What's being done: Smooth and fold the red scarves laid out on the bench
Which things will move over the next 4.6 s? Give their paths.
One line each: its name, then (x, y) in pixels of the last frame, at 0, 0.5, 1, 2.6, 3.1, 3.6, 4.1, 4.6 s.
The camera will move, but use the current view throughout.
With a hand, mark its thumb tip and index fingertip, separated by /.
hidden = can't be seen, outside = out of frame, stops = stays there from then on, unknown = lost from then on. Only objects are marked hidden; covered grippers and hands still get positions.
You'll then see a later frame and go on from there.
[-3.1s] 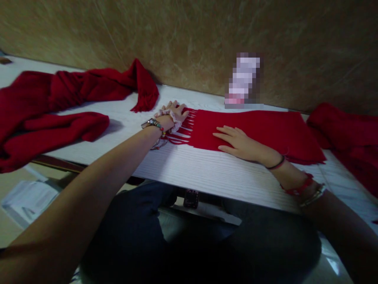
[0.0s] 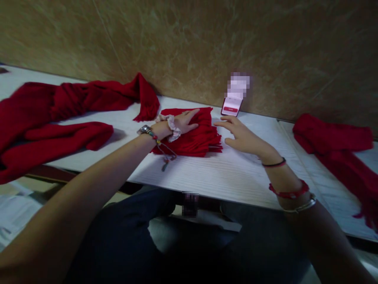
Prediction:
right hand: (225, 136)/(213, 122) (187, 124)/(184, 119) (219, 136)/(219, 137) (194, 151)/(184, 137) (215, 158)/(212, 158) (197, 140)/(191, 124) (195, 133)/(191, 116) (198, 131)/(196, 113)

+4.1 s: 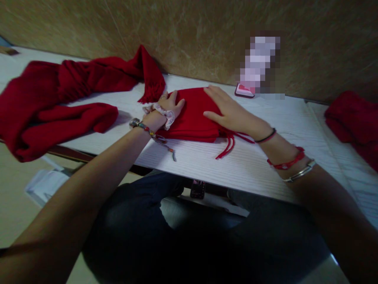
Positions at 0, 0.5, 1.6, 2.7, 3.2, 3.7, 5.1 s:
red fringed scarf: (194, 116) (200, 118) (198, 112) (194, 107) (181, 108) (182, 109) (199, 119)
right hand: (204, 116)/(200, 96) (207, 113)/(206, 92) (231, 125)/(227, 127) (227, 146)/(221, 131) (243, 145)/(236, 133) (218, 102)/(216, 94) (301, 133)/(291, 127)

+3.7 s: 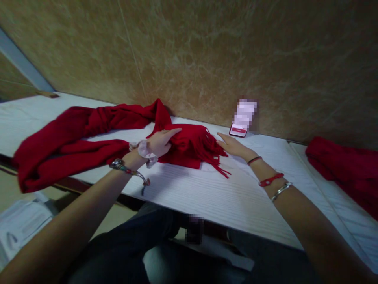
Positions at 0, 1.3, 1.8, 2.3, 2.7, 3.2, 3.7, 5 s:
red fringed scarf: (186, 145) (200, 152) (200, 154) (196, 154) (191, 149) (198, 154) (194, 154) (205, 159)
right hand: (216, 141)/(215, 133) (290, 169)/(282, 163) (234, 158)/(230, 149) (268, 156)/(266, 150) (238, 163)/(232, 152) (250, 167)/(243, 156) (277, 173)/(267, 161) (226, 158)/(223, 145)

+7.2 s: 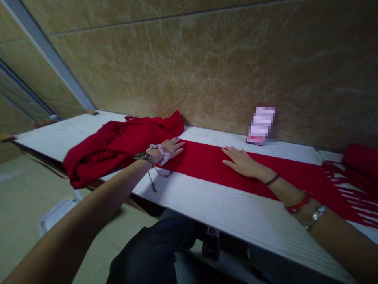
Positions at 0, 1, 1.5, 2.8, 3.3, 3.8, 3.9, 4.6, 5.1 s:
red fringed scarf: (198, 159) (210, 160) (211, 161) (218, 164) (218, 174) (216, 180) (216, 179) (221, 179) (224, 182)
left hand: (182, 149)/(184, 143) (195, 149)/(197, 141) (203, 154)/(206, 147) (201, 145)/(200, 144) (187, 166)/(190, 166) (178, 172)/(181, 174) (176, 174)/(180, 176) (206, 170)/(219, 165) (207, 185)/(219, 177)
right hand: (222, 162)/(220, 150) (265, 162)/(264, 151) (263, 168)/(257, 158) (293, 161)/(290, 161) (335, 196)/(325, 195) (364, 226)/(344, 221) (362, 233)/(340, 226) (311, 200)/(288, 190) (314, 207)/(290, 194)

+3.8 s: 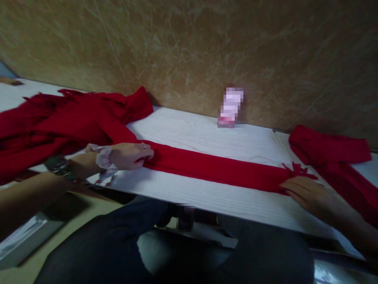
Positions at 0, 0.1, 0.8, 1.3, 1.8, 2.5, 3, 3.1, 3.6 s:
red fringed scarf: (183, 162) (183, 161) (188, 161) (191, 163) (192, 164) (200, 159) (192, 146) stops
left hand: (141, 156)/(146, 159) (139, 159)/(145, 161) (174, 153)/(188, 147) (175, 167)/(187, 159) (173, 173)/(185, 167) (199, 156)/(204, 146) (178, 139)/(183, 132) (177, 139)/(182, 133) (171, 138)/(179, 134)
right hand: (292, 186)/(281, 185) (290, 191)/(278, 189) (261, 172)/(246, 165) (263, 177)/(247, 169) (261, 184)/(246, 179) (235, 163)/(228, 151) (256, 148)/(252, 142) (260, 148)/(256, 140) (258, 157)/(253, 158)

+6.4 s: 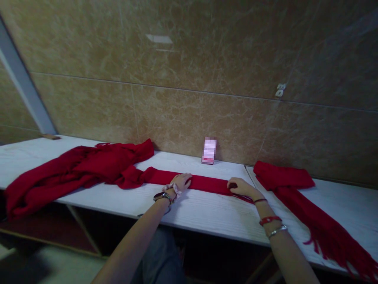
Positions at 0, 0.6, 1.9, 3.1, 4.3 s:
right hand: (233, 190)/(228, 190) (242, 187)/(240, 189) (241, 181)/(238, 182) (242, 185)/(236, 185) (240, 179)/(235, 178)

